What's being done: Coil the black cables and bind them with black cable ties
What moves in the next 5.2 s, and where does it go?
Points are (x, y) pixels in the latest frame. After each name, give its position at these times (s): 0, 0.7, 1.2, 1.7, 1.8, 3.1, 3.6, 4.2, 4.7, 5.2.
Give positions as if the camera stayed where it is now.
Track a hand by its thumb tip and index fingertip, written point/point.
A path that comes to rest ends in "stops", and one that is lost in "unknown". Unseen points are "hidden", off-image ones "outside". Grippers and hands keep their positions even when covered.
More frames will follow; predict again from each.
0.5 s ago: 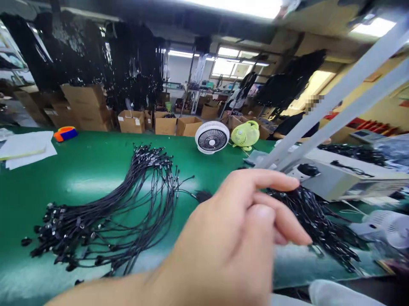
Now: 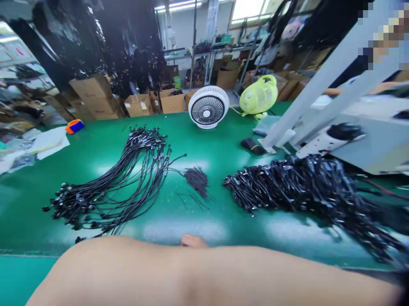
black cable: hidden hidden hidden (121, 214) (121, 213) (80, 166) (64, 182) (125, 219) (141, 201) (134, 195)

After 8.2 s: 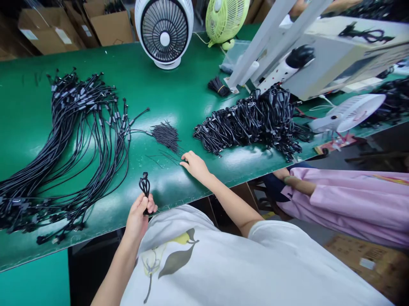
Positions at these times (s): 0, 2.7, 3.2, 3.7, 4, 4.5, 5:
black cable: (145, 191) hidden (155, 161) (148, 193) (162, 175) (153, 176) (157, 169)
black cable tie: (177, 161) hidden hidden hidden (163, 177) (160, 173) (158, 169)

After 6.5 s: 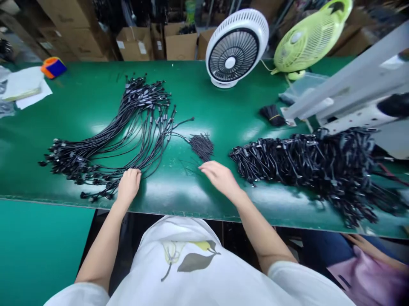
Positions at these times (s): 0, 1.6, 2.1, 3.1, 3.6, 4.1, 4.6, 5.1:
black cable: (146, 174) (125, 180) (154, 170) (156, 179) (162, 182) (170, 187) (176, 192) (167, 189)
right hand: (220, 165)/(214, 163) (173, 127)/(175, 127) (177, 157)/(182, 153) (156, 180)/(157, 175) (167, 168)/(168, 175) (164, 161)/(163, 159) (177, 163)/(171, 171) (192, 176)/(192, 177)

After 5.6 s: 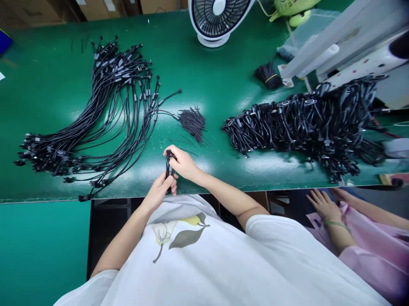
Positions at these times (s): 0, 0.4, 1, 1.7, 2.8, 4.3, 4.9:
black cable: (169, 170) (170, 174) (172, 189) (175, 183) (168, 167) hidden hidden
black cable tie: (170, 162) (170, 167) (174, 186) hidden hidden hidden hidden
left hand: (172, 175)/(176, 177) (173, 184)/(176, 180) (174, 187)/(178, 190) (176, 186)/(175, 189) (168, 171)/(174, 168) unknown
right hand: (172, 160)/(163, 155) (175, 161)/(159, 159) (177, 190)/(173, 183) (176, 182)/(181, 181) (214, 142)/(213, 146) unknown

